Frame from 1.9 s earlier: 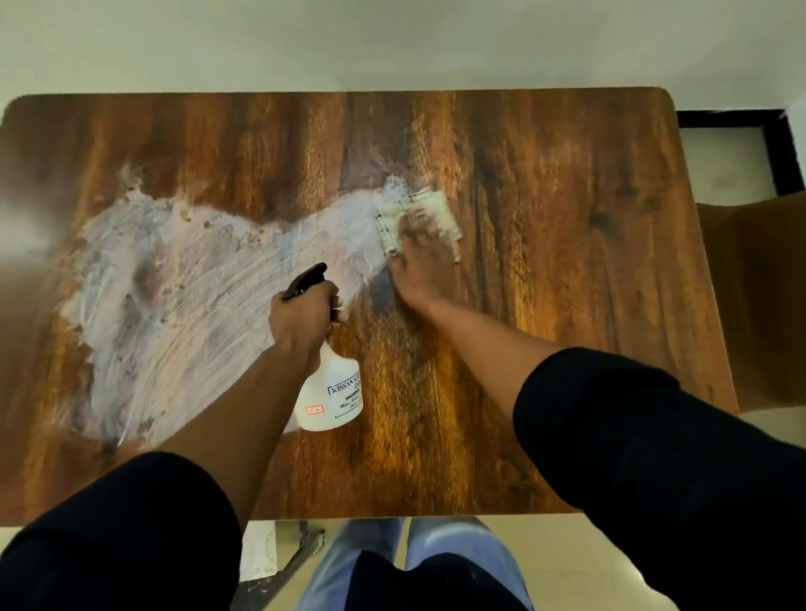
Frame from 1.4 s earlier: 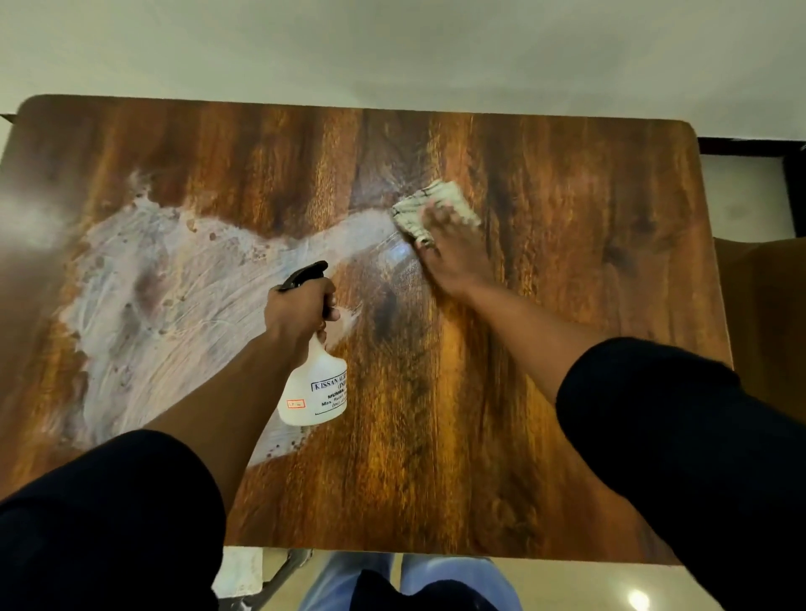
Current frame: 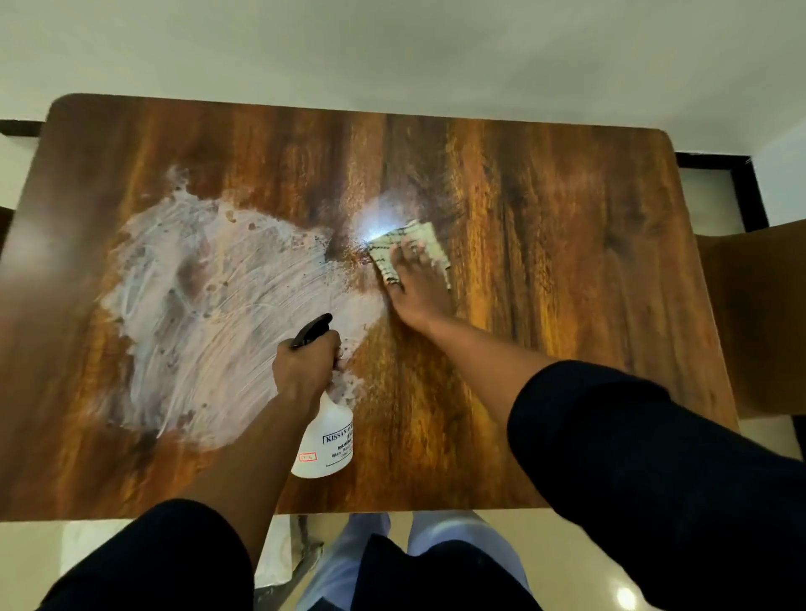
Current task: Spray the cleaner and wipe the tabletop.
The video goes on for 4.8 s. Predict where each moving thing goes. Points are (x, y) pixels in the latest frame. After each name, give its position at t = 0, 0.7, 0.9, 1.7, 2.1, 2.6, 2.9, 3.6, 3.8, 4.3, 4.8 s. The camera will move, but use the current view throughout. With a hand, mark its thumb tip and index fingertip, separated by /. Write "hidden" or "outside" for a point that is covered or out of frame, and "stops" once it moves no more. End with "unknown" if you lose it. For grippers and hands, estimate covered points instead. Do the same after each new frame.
white spray bottle with black trigger: (322, 422) (236, 504) (224, 518) (203, 573) (177, 588) (163, 602) (177, 600) (177, 574) (163, 578) (141, 568) (131, 542)
folded checkered cloth: (409, 254) (425, 311) (345, 345) (369, 397) (236, 454) (350, 348) (259, 452) (317, 377) (225, 415) (196, 321) (151, 309)
left hand: (335, 344)/(340, 344) (254, 415)/(260, 404) (240, 427)/(243, 423) (211, 463)/(208, 452) (176, 479)/(184, 477) (168, 495)/(176, 502) (188, 486)/(187, 492) (174, 464)/(183, 464) (151, 478)/(164, 487) (113, 464)/(120, 465) (87, 450)/(85, 448)
right hand: (390, 281)/(398, 242) (402, 333)/(419, 297) (321, 376)/(335, 331) (346, 427)/(364, 380) (258, 492)/(218, 457) (326, 379)/(341, 337) (269, 506)/(247, 455) (294, 409)/(306, 361) (225, 467)/(205, 418) (203, 359)/(185, 318) (141, 347)/(131, 307)

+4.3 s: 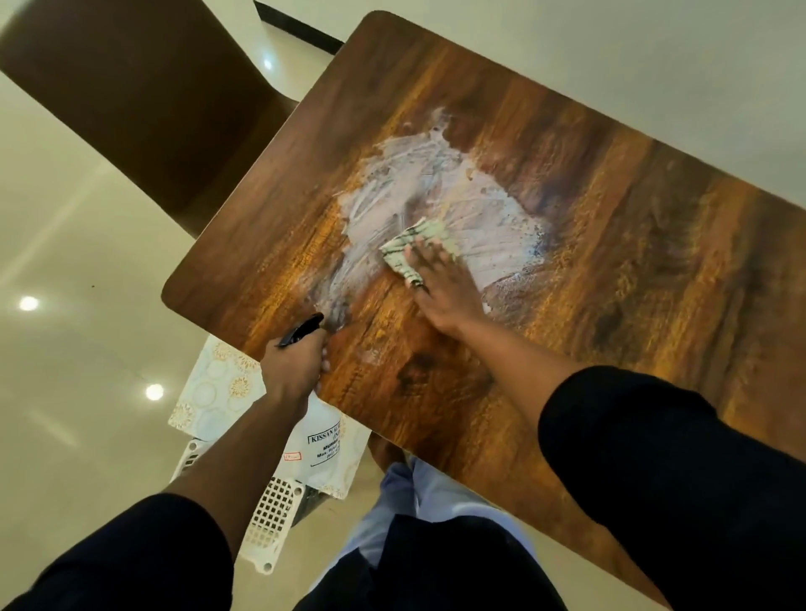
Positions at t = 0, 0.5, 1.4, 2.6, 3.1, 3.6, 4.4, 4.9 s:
white spray bottle with black trigger: (315, 425) (315, 401) (302, 437) (345, 398) (371, 368) (380, 346) (368, 311) (361, 282)
folded checkered cloth: (421, 249) (388, 222) (393, 250) (417, 302) (556, 236) (457, 246) (543, 197) (499, 171)
left hand: (323, 333)/(329, 336) (309, 311)/(312, 309) (294, 352)/(301, 357) (354, 312)/(342, 316) (398, 293)/(391, 296) (402, 271)/(401, 278) (389, 237)/(397, 231) (378, 214)/(383, 206)
right hand: (410, 283)/(412, 243) (368, 249)/(373, 212) (375, 284)/(381, 241) (402, 344)/(402, 301) (536, 262)/(552, 226) (435, 282)/(441, 241) (513, 213)/(533, 185) (486, 201)/(494, 165)

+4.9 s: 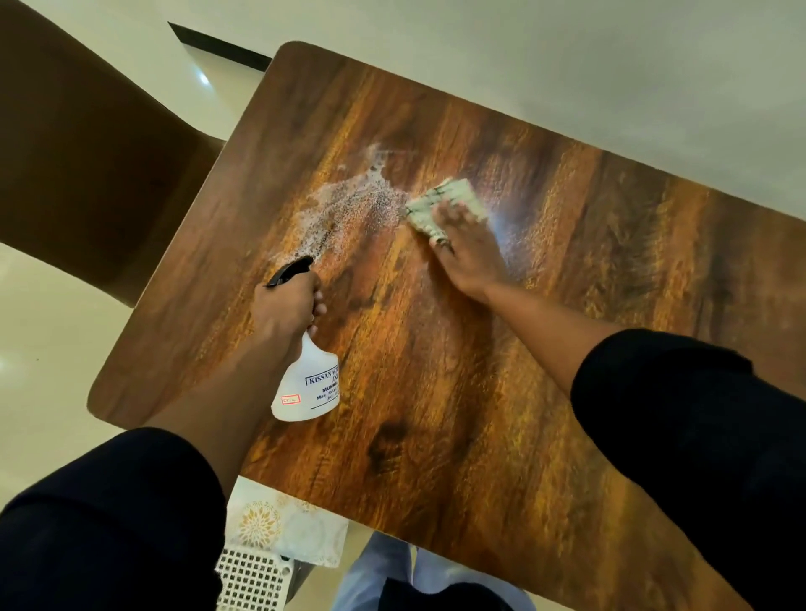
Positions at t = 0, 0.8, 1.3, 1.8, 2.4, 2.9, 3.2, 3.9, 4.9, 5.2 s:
white spray bottle with black trigger: (307, 365) (305, 346) (294, 349) (290, 366) (275, 408) (278, 434) (272, 453) (294, 489) (332, 597) outside
folded checkered cloth: (446, 210) (369, 167) (358, 144) (380, 145) (266, 258) (405, 193) (281, 272) (415, 244) (532, 415) (397, 470)
left hand: (317, 284)/(320, 278) (301, 264)/(305, 260) (281, 264)/(281, 255) (274, 282)/(283, 285) (253, 321)/(260, 327) (250, 349)/(255, 352) (240, 368)/(248, 373) (270, 396)/(269, 401) (340, 491)/(323, 485) (348, 512)/(340, 509)
right hand: (436, 244)/(440, 204) (363, 199)/(358, 165) (340, 174)/(345, 137) (364, 172)/(372, 142) (266, 298)/(250, 263) (386, 214)/(395, 184) (274, 312)/(264, 273) (398, 272)/(407, 235) (499, 437)/(524, 396) (384, 520)/(377, 469)

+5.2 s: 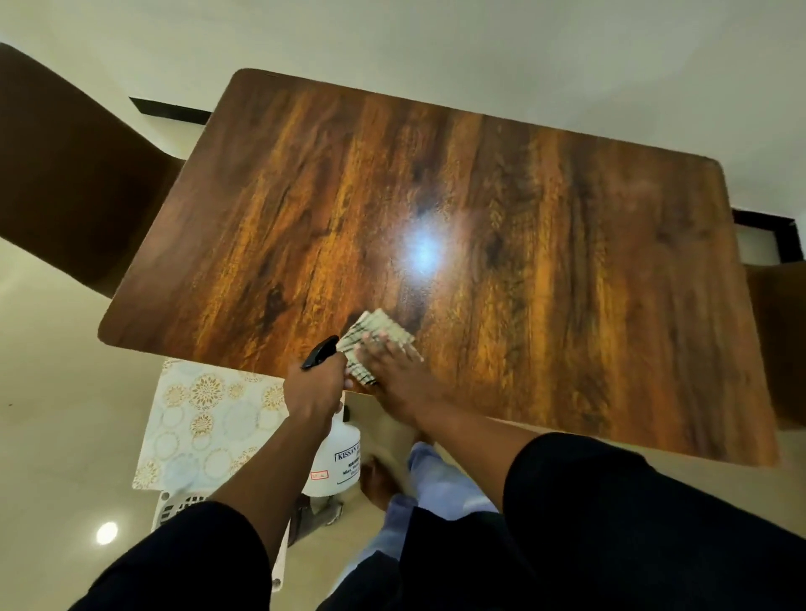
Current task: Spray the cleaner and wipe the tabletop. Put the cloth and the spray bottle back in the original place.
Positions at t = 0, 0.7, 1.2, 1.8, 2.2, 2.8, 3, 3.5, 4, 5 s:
white spray bottle with black trigger: (334, 442) (415, 467) (434, 495) (550, 506) (574, 496) (580, 477) (579, 472) (530, 467) (412, 524) (234, 553)
folded checkered cloth: (375, 344) (600, 379) (491, 405) (681, 448) (777, 464) (805, 403) outside (685, 402) (473, 435) (265, 480)
left hand: (339, 358)/(332, 362) (446, 388)/(438, 393) (469, 415)/(471, 421) (626, 443)/(621, 446) (667, 449)/(647, 445) (671, 432)/(658, 431) (671, 424)/(643, 416) (603, 404)/(573, 394) (427, 464)/(421, 474) (211, 536)/(196, 530)
right hand: (370, 384)/(360, 347) (579, 399)/(597, 367) (486, 444)/(473, 405) (671, 489)/(675, 443) (760, 490)/(773, 456) outside/(801, 402) outside (694, 401)/(681, 389) (481, 448)/(475, 431) (253, 487)/(258, 459)

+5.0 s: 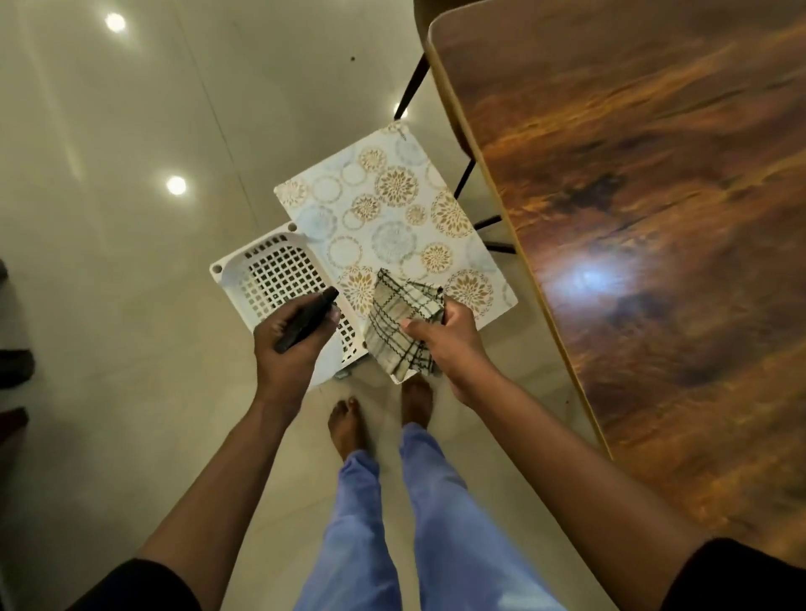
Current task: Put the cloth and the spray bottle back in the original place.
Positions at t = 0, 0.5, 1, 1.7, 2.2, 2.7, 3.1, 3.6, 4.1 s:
white spray bottle with black trigger: (315, 343) (330, 331) (337, 347) (331, 340) stops
folded checkered cloth: (405, 324) (403, 309) (394, 300) (361, 261) (273, 269) (273, 273) (280, 279) (281, 283) (286, 283)
left hand: (332, 317)/(327, 297) (344, 320)/(346, 294) (349, 337)/(360, 318) (323, 352)/(314, 301) (228, 267)/(287, 280) (259, 282)/(258, 267) (270, 291)/(266, 284) (266, 295)/(243, 279) (283, 309)/(270, 281)
right hand: (398, 319)/(413, 298) (403, 311)/(407, 296) (392, 301)/(400, 285) (363, 265)/(361, 247) (288, 274)/(279, 266) (308, 240)/(302, 231) (300, 265)/(296, 238) (303, 260)/(294, 241) (311, 288)/(296, 272)

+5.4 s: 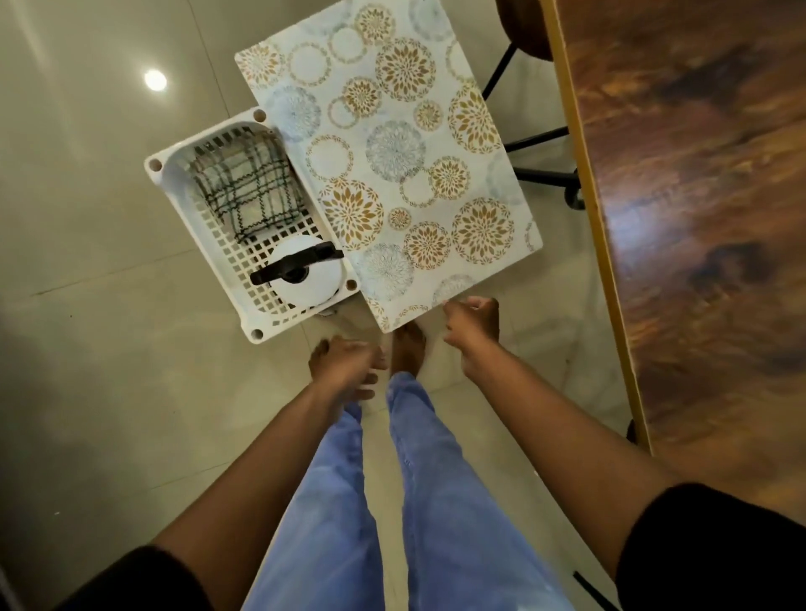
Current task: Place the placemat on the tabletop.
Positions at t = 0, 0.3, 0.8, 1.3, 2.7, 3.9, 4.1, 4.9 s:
stack of floral patterned placemats: (388, 149) (391, 157) (397, 160) (419, 181) outside outside outside outside
left hand: (379, 355)/(383, 359) (385, 301)/(386, 299) (389, 299)/(387, 283) (408, 290)/(413, 273) outside outside outside outside
right hand: (445, 305)/(462, 301) (438, 286)/(435, 285) (448, 289)/(452, 279) (461, 299)/(472, 281) (478, 64)/(534, 7) outside outside outside

